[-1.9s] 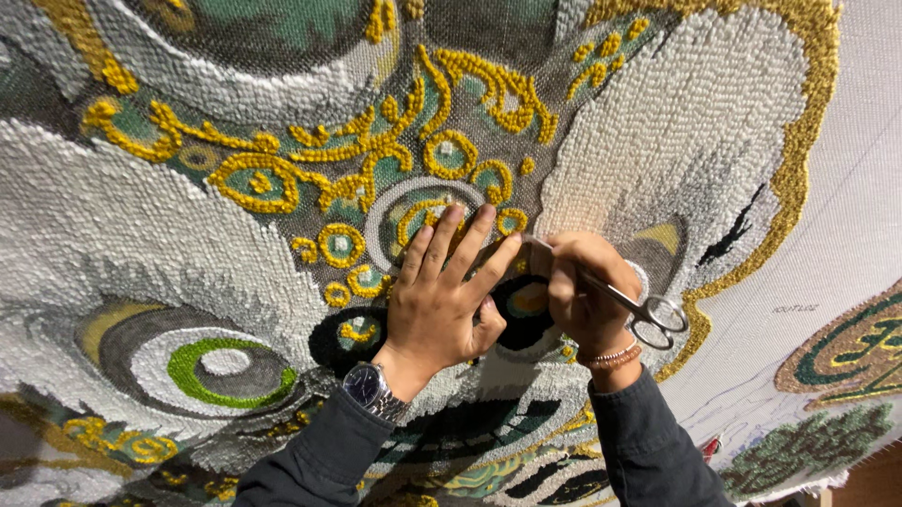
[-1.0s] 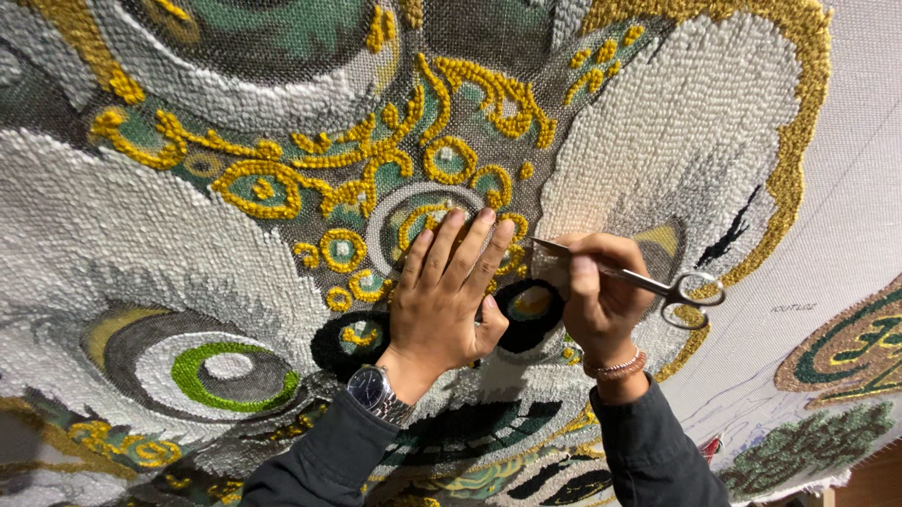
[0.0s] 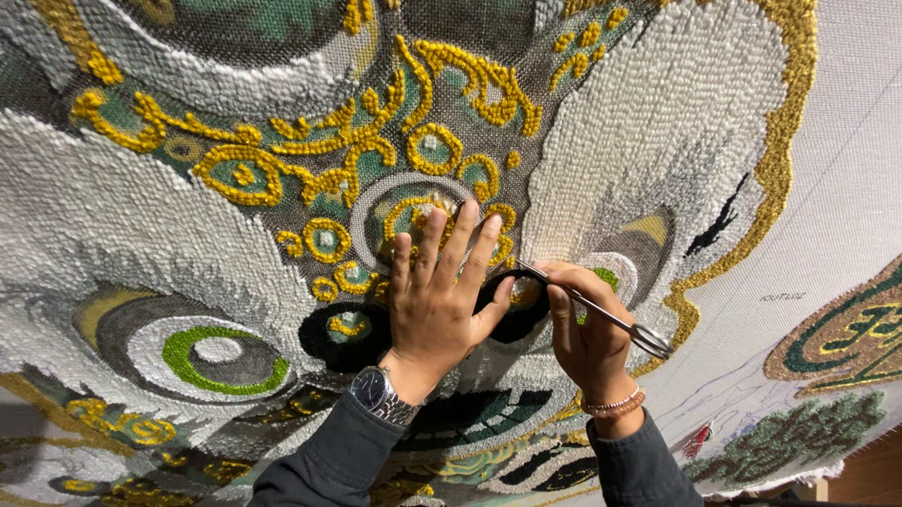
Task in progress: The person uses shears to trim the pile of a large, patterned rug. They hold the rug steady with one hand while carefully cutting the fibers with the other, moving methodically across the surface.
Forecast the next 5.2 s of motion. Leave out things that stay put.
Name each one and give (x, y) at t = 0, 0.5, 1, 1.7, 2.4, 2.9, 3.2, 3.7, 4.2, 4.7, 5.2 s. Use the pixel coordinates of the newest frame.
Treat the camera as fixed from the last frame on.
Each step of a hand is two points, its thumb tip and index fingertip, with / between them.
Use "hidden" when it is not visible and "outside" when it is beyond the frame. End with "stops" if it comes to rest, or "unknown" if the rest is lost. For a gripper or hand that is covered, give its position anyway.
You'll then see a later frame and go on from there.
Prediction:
left hand: (510, 278)/(495, 218) (502, 287)/(498, 230) (494, 297)/(501, 237) (494, 299)/(503, 239) (494, 298)/(503, 237) (494, 301)/(506, 243) (499, 305)/(513, 255) (498, 305)/(513, 254) (489, 305)/(507, 255) stops

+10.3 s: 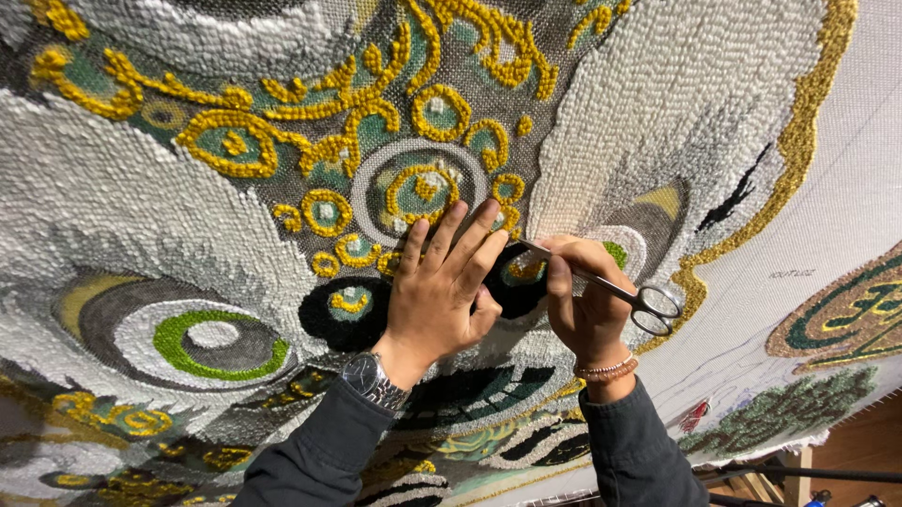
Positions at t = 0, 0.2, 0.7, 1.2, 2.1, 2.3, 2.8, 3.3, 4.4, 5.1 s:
small metal scissors: (602, 283) (598, 282) (585, 279) (584, 279) (597, 283) (595, 284) (589, 284) (591, 282) (620, 309) (609, 309)
left hand: (483, 285)/(500, 229) (486, 288)/(509, 234) (482, 286)/(507, 232) (482, 288)/(503, 231) (485, 289)/(509, 239) (486, 289)/(510, 239) (486, 292)/(511, 239) (485, 291)/(512, 241) (523, 305)/(528, 251) (523, 301)/(527, 251)
right hand: (555, 258)/(556, 249) (550, 254)/(553, 246) (540, 252)/(543, 243) (540, 254)/(542, 244) (551, 258)/(555, 248) (550, 258)/(553, 250) (544, 256)/(547, 249) (547, 253)/(552, 245) (584, 293)/(588, 279) (567, 285)/(572, 273)

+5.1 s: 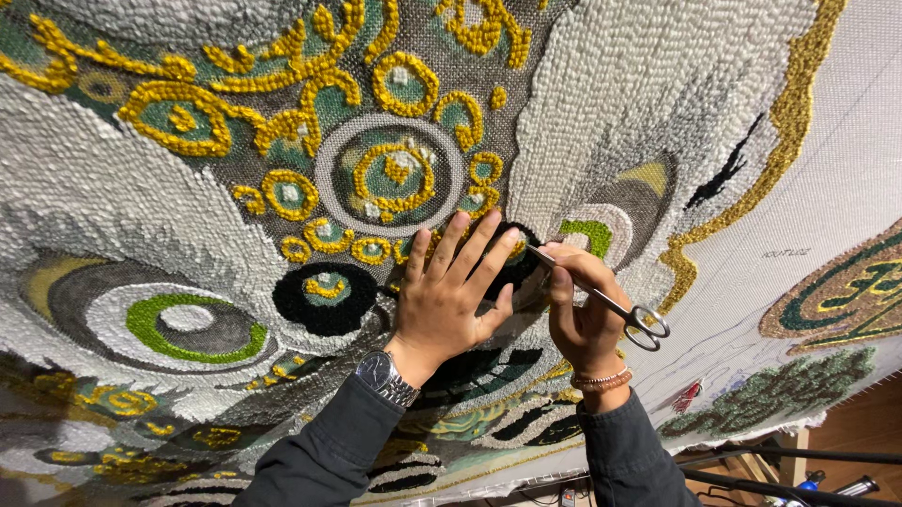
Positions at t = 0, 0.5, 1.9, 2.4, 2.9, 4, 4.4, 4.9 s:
left hand: (510, 285)/(514, 232) (508, 289)/(517, 239) (504, 291)/(521, 250) (506, 291)/(522, 250) (505, 293)/(520, 248) (499, 292)/(520, 240) (498, 294)/(517, 247) (496, 294)/(514, 246)

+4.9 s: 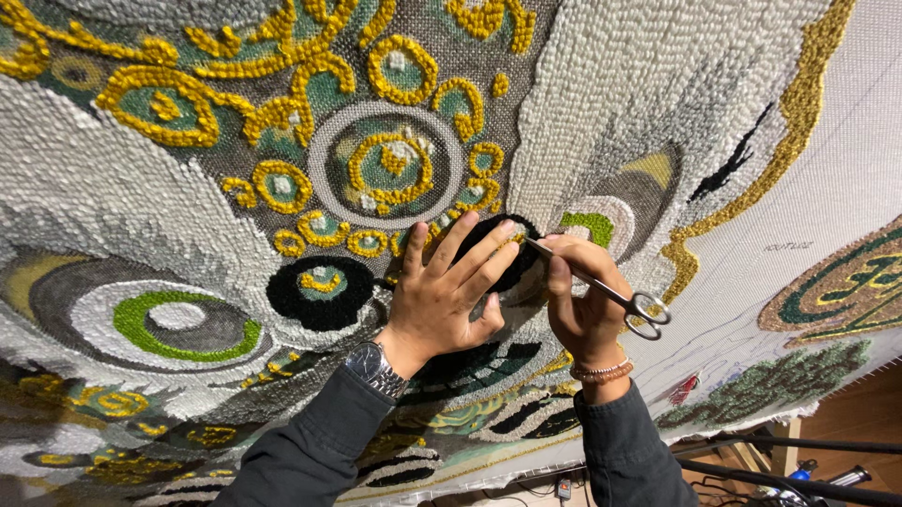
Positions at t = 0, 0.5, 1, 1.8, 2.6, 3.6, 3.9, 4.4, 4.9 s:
small metal scissors: (600, 286) (605, 293) (608, 297) (600, 299) (571, 296) (564, 291) (575, 298) stops
left hand: (497, 292)/(516, 242) (490, 292)/(509, 247) (487, 291)/(506, 246) (482, 268)/(488, 233) (494, 253)/(485, 232) (497, 251)/(487, 225) stops
right hand: (555, 257)/(560, 248) (560, 264)/(565, 256) (560, 268)/(568, 259) (554, 265)/(557, 259) (527, 266)/(532, 259) (524, 258)/(524, 252) (531, 269)/(536, 260) stops

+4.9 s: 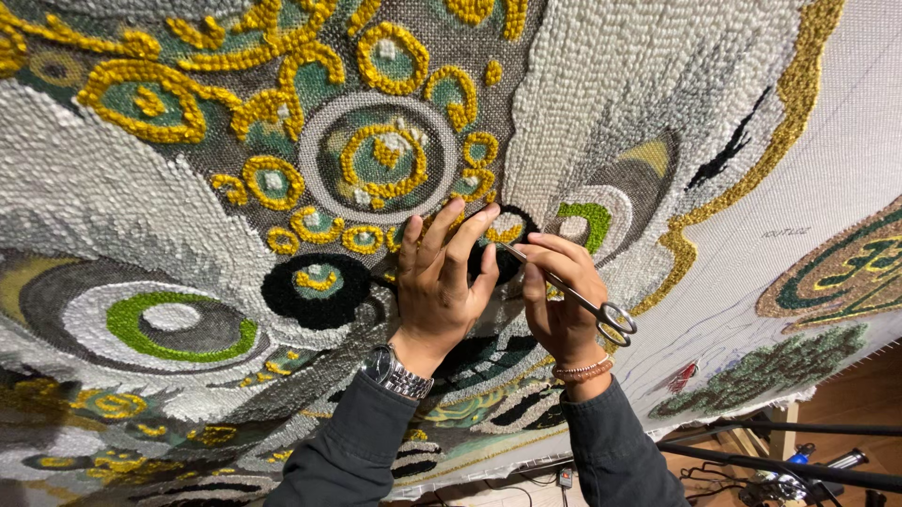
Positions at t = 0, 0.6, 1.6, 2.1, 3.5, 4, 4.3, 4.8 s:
right hand: (527, 260)/(533, 254) (526, 262)/(532, 253) (523, 260)/(526, 255) (524, 260)/(529, 252) (521, 258)/(526, 251) (513, 253)/(512, 245) (516, 255)/(517, 250) (516, 259)/(518, 252)

